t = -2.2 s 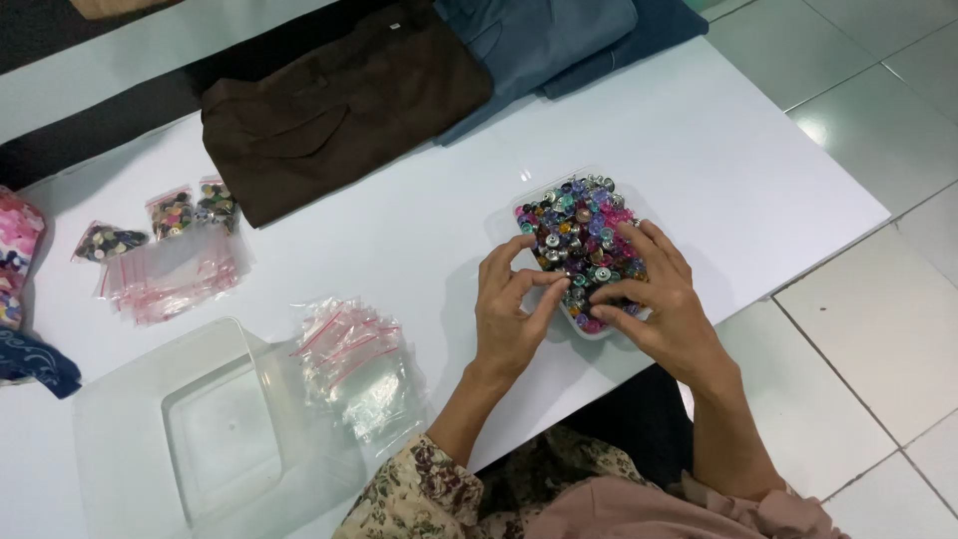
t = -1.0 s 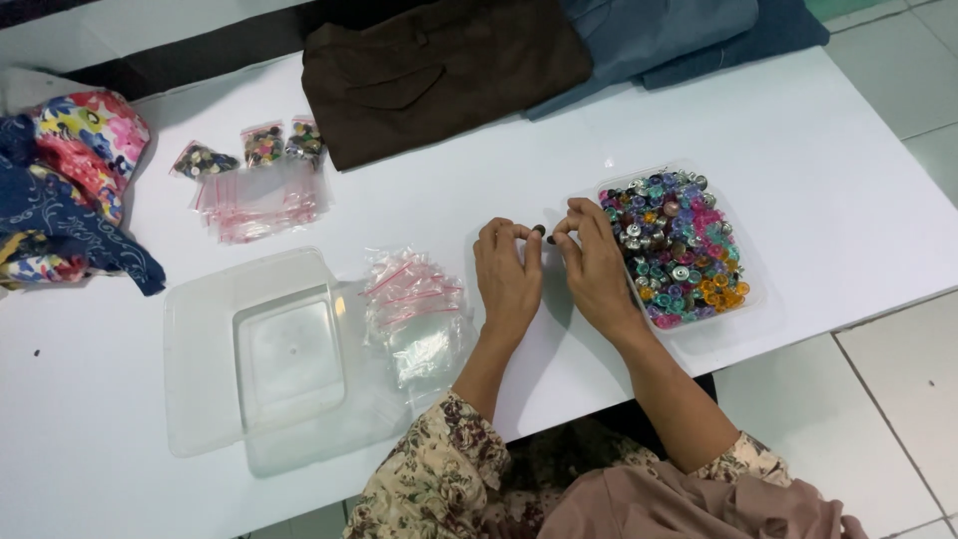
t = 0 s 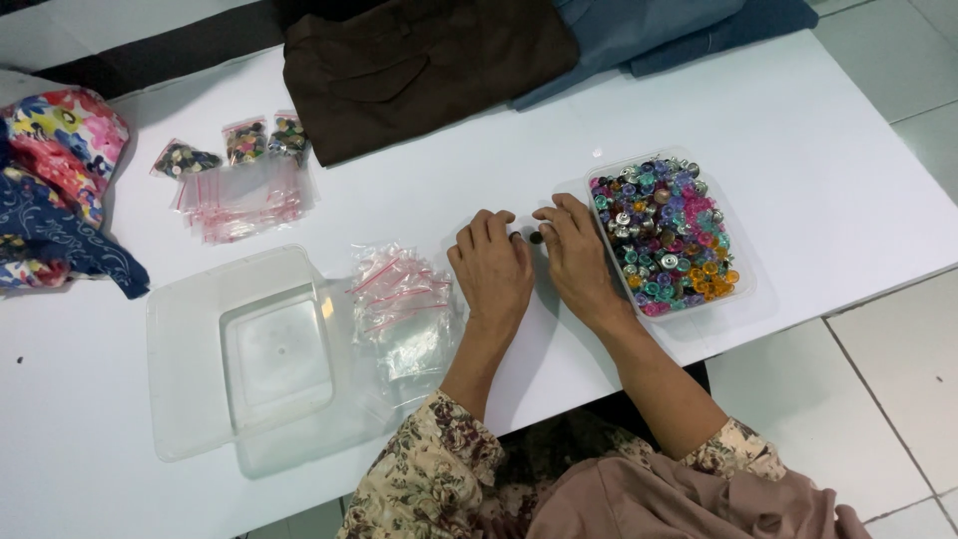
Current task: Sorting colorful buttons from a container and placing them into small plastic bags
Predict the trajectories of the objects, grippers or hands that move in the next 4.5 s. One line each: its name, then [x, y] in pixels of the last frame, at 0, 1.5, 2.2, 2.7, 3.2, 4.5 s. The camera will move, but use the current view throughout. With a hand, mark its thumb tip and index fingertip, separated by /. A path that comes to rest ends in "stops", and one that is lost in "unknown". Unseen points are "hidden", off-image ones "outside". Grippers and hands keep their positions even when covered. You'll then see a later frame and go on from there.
dark bronze button: hidden hidden hidden [563, 286] [527, 271] [527, 273]
dark bronze button: hidden hidden hidden [598, 266] [541, 266] [534, 260]
left hand: [514, 239]/[509, 220] [655, 233]/[661, 222] [670, 233]/[661, 227] [559, 288]/[554, 287] [523, 276]/[519, 274] [432, 337]/[414, 295]
right hand: [545, 223]/[537, 214] [698, 186]/[700, 175] [707, 186]/[707, 178] [605, 261]/[604, 255] [549, 260]/[549, 260] [576, 324]/[556, 330]

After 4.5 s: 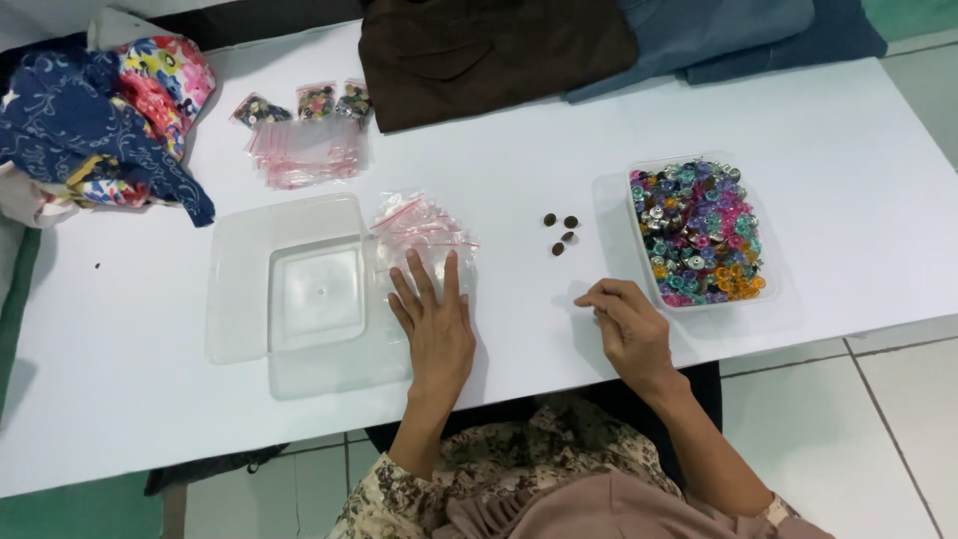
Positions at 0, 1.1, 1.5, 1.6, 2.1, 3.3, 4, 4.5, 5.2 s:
left hand: [460, 298]/[449, 255] [549, 252]/[542, 235] [552, 252]/[549, 229] [563, 249]/[562, 232] [679, 261]/[677, 257] [688, 271]/[682, 257] [729, 269]/[722, 274] [572, 265]/[573, 254] [557, 270]/[560, 243]
right hand: [598, 304]/[579, 305] [575, 246]/[565, 245] [571, 275]/[564, 267] [583, 286]/[577, 276] [707, 270]/[705, 264] [757, 254]/[753, 249] [783, 254]/[782, 254] [596, 251]/[594, 246] [583, 255]/[579, 252]

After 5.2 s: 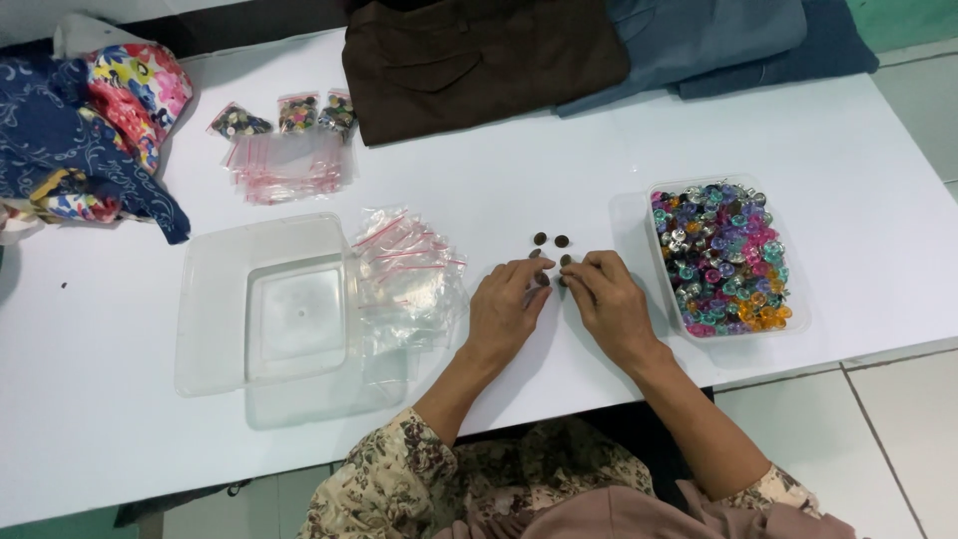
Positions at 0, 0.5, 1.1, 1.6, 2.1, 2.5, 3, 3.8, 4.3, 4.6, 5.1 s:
dark bronze button: hidden hidden hidden hidden hidden hidden hidden [644, 269] [548, 299] stops
dark bronze button: hidden hidden hidden hidden hidden hidden hidden [666, 273] [571, 295] stops
left hand: [545, 290]/[548, 263] [531, 254]/[528, 253] [541, 263]/[540, 257] [601, 270]/[609, 261] [702, 253]/[691, 239] [700, 255]/[697, 246] [709, 267]/[713, 260] [646, 266]/[647, 260] [546, 300]/[546, 294] stops
right hand: [571, 275]/[568, 272] [577, 258]/[577, 251] [572, 260]/[576, 250] [628, 306]/[622, 292] [749, 265]/[758, 256] [744, 268]/[750, 261] [745, 281]/[748, 265] [673, 276]/[683, 269] [576, 296]/[583, 297] stops

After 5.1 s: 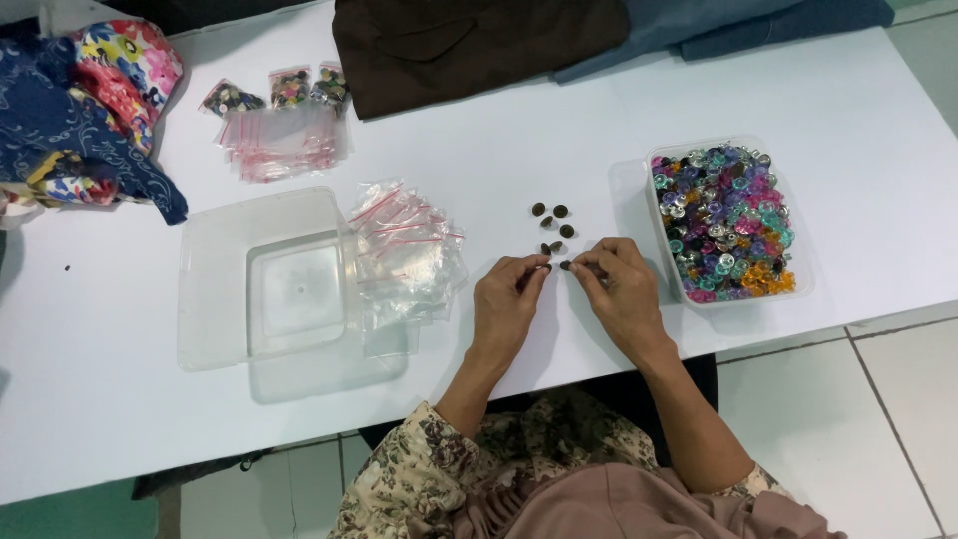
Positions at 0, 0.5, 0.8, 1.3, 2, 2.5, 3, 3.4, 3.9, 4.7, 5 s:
dark bronze button: hidden hidden hidden hidden hidden hidden hidden hidden hidden [640, 250] [548, 287]
dark bronze button: hidden hidden hidden hidden hidden hidden hidden hidden hidden [733, 239] [608, 285]
left hand: [545, 268]/[546, 259] [542, 270]/[543, 256] [541, 270]/[543, 255] [541, 273]/[536, 250] [542, 277]/[539, 250] [542, 277]/[539, 250] [634, 260]/[638, 251] [723, 243]/[722, 220] [718, 230]/[712, 218] [642, 245]/[641, 239] [544, 280]/[544, 280]
right hand: [576, 262]/[578, 263] [576, 262]/[577, 261] [578, 261]/[575, 259] [578, 264]/[575, 258] [578, 265]/[568, 250] [578, 266]/[569, 251] [661, 280]/[651, 263] [743, 232]/[745, 217] [726, 239]/[733, 223] [738, 237]/[745, 231] [619, 282]/[621, 275]

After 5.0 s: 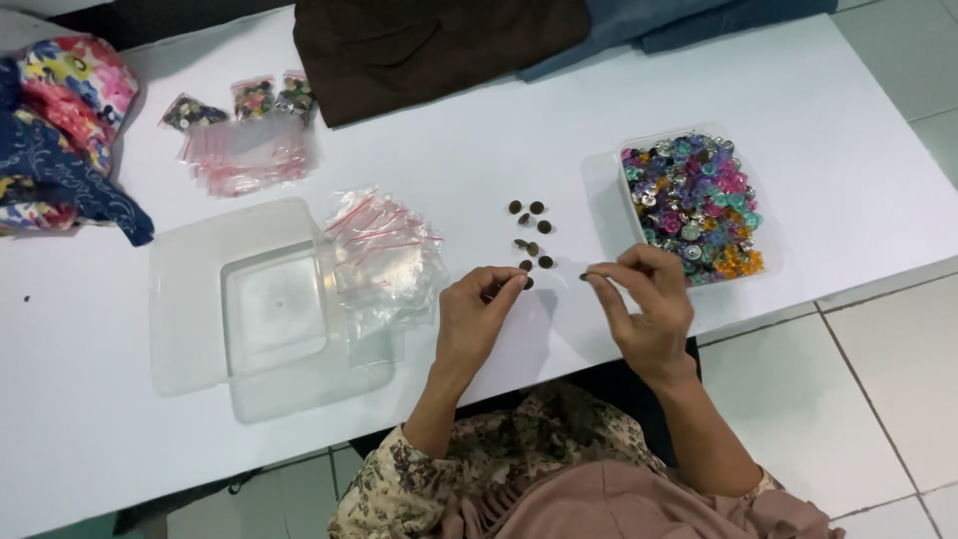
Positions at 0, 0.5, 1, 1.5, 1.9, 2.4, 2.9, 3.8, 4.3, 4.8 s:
dark bronze button: [585, 277] [544, 284] stops
small clear zip bag: hidden hidden [376, 341] [382, 342] [411, 326] [512, 255] [517, 214] [508, 218] [508, 220] [509, 235]
left hand: [522, 277]/[522, 276] [523, 284]/[519, 280] [444, 332]/[444, 320] [376, 355]/[370, 346] [408, 355]/[403, 342] [490, 258]/[491, 253] [520, 222]/[515, 178] [515, 228]/[508, 224] [517, 230]/[502, 230] [543, 257]/[538, 203]
right hand: [595, 273]/[596, 266] [547, 277]/[548, 272] [493, 309]/[486, 300] [413, 345]/[403, 337] [437, 315]/[413, 282] [547, 220]/[528, 192] [530, 224]/[533, 184] [509, 240]/[514, 236] [510, 239]/[515, 238] [515, 245]/[521, 248]

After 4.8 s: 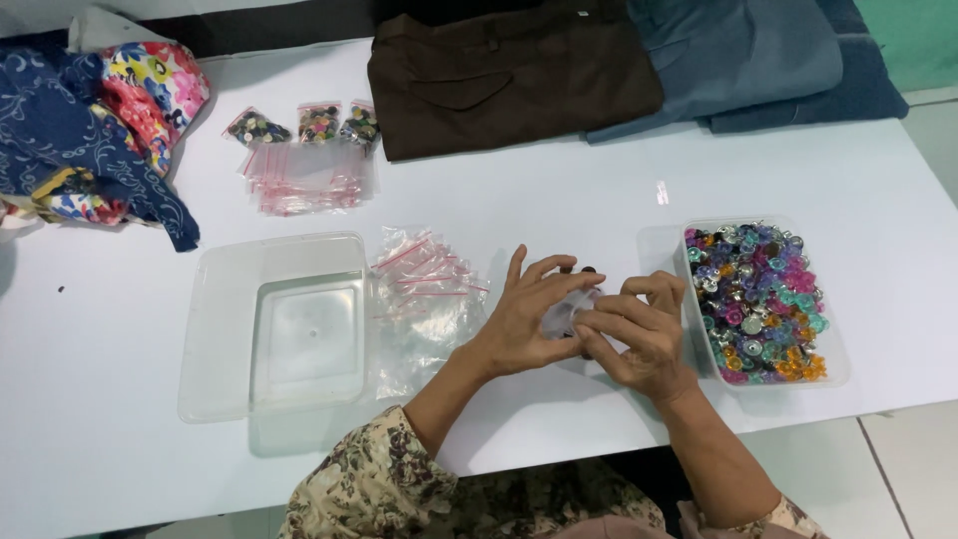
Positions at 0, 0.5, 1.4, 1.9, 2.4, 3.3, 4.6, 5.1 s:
small clear zip bag: [569, 311] [555, 287] [538, 276] [542, 280] stops
left hand: [597, 336]/[600, 280] [579, 312]/[572, 251] [566, 298]/[551, 231] [572, 303]/[558, 238] stops
right hand: [575, 323]/[579, 326] [607, 278]/[595, 267] [572, 272]/[561, 266] [587, 264]/[584, 251] [587, 268]/[580, 257] [586, 281]/[589, 268] [582, 271]/[580, 253] [575, 281]/[572, 264]

